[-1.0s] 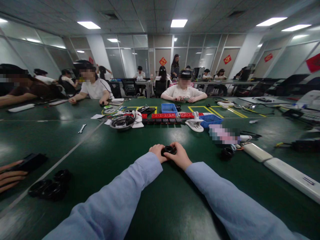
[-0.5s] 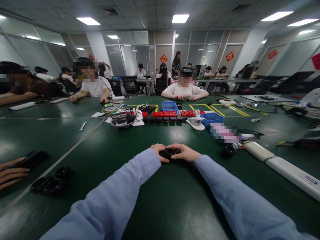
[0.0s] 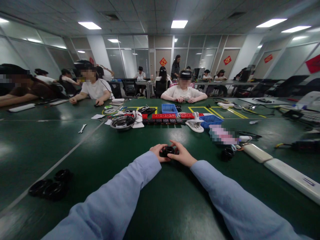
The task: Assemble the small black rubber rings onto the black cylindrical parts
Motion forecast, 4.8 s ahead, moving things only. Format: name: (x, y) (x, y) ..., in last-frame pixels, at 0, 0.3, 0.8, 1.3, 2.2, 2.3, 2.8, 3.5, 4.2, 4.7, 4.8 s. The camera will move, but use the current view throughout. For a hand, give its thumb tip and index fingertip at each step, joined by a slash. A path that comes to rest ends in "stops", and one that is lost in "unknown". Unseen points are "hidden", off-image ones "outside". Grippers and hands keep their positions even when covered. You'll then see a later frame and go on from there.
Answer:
black cylindrical inner part: (170, 149) (170, 149) (170, 153) (170, 148) (171, 157) (170, 158) (170, 147) (171, 150) (170, 149) (171, 151) (171, 152)
black outer ring housing: (166, 153) (167, 153) (167, 156) (167, 152) (168, 161) (168, 161) (168, 151) (168, 153) stops
left hand: (169, 160)/(167, 146) (170, 158)/(165, 152) (169, 163)/(167, 155) (170, 159)/(168, 147) (168, 168)/(170, 157) (168, 168)/(170, 158) (171, 159)/(169, 146) (171, 159)/(169, 153) (172, 160)/(167, 147) (171, 160)/(167, 153) (171, 163)/(168, 154)
right hand: (169, 155)/(170, 141) (165, 153)/(170, 148) (171, 158)/(166, 150) (168, 154)/(171, 141) (175, 164)/(167, 155) (175, 165)/(167, 155) (170, 152)/(173, 141) (172, 155)/(169, 147) (170, 152)/(170, 142) (168, 156)/(169, 149) (171, 159)/(167, 150)

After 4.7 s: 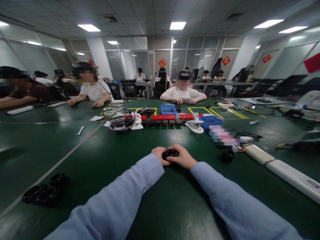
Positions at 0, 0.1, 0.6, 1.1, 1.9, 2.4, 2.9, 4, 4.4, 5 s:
black cylindrical inner part: (170, 153) (171, 154) (171, 153) (171, 153) (168, 146) (168, 145) (169, 147) (170, 149) (168, 148) (167, 149)
black outer ring housing: (167, 155) (168, 157) (168, 157) (169, 156) (167, 150) (169, 149) (169, 150) stops
left hand: (171, 162)/(167, 156) (171, 165)/(168, 156) (171, 163)/(170, 154) (171, 161)/(172, 150) (170, 152)/(164, 143) (170, 151)/(168, 143) (169, 152)/(169, 144) (170, 155)/(169, 145) (170, 154)/(169, 146) (169, 155)/(167, 147)
right hand: (168, 158)/(168, 151) (171, 162)/(167, 153) (173, 160)/(168, 146) (176, 162)/(169, 153) (168, 154)/(173, 150) (174, 153)/(169, 144) (173, 154)/(168, 149) (170, 159)/(167, 151) (169, 157)/(170, 152) (169, 159)/(167, 147)

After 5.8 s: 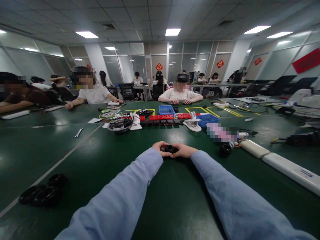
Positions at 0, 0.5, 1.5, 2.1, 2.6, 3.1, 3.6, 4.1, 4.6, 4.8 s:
black cylindrical inner part: (169, 148) (167, 145) (174, 139) (174, 141) (173, 146) stops
black outer ring housing: (169, 151) (167, 149) (166, 149) (163, 146) (162, 146) (174, 166) (255, 176) (239, 152) stops
left hand: (170, 155)/(168, 147) (170, 150)/(165, 144) (170, 155)/(166, 147) (167, 150)/(163, 144) (166, 152)/(161, 146) (175, 177)/(170, 164) (176, 180)/(174, 162) (175, 178)/(174, 162) stops
right hand: (171, 158)/(167, 151) (167, 152)/(171, 148) (171, 144)/(172, 135) (174, 145)/(175, 138) (174, 141)/(178, 134) (172, 170)/(176, 165) (245, 176)/(249, 170) (232, 153)/(237, 150) (194, 165)/(196, 161) (172, 150)/(179, 140)

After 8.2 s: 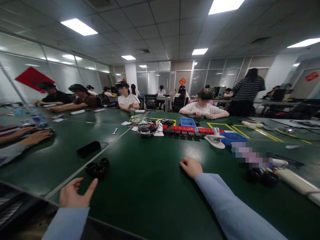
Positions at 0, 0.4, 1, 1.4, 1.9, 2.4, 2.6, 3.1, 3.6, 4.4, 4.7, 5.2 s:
black cylindrical part with ring: (99, 171) (99, 171) (130, 174) (184, 157) (191, 156) (191, 157) (191, 156) (189, 155) (188, 159) stops
right hand: (181, 163)/(183, 166) (181, 163)/(183, 166) (181, 164)/(182, 166) (194, 153)/(194, 151) (199, 149)/(196, 149) (193, 164)/(189, 152) (191, 164)/(188, 158) (188, 160)/(192, 157) (190, 167)/(185, 158) (187, 164)/(191, 161) (186, 165)/(187, 156) (190, 167)/(185, 158)

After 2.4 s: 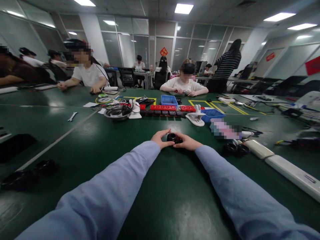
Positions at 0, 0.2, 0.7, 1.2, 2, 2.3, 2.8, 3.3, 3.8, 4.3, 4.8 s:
left hand: (173, 143)/(171, 130) (172, 142)/(172, 132) (173, 141)/(168, 133) (171, 146)/(170, 137) (172, 145)/(168, 138) (172, 145)/(169, 137) (172, 146)/(170, 138) (171, 145)/(170, 137) (172, 144)/(167, 136) (172, 147)/(169, 138) (171, 147)/(170, 138)
right hand: (174, 146)/(170, 134) (172, 146)/(169, 140) (169, 142)/(173, 139) (171, 151)/(166, 142) (167, 147)/(172, 143) (167, 149)/(168, 138) (171, 151)/(166, 141) (170, 150)/(168, 143) (167, 145)/(171, 139) (171, 152)/(167, 142) (170, 151)/(167, 142)

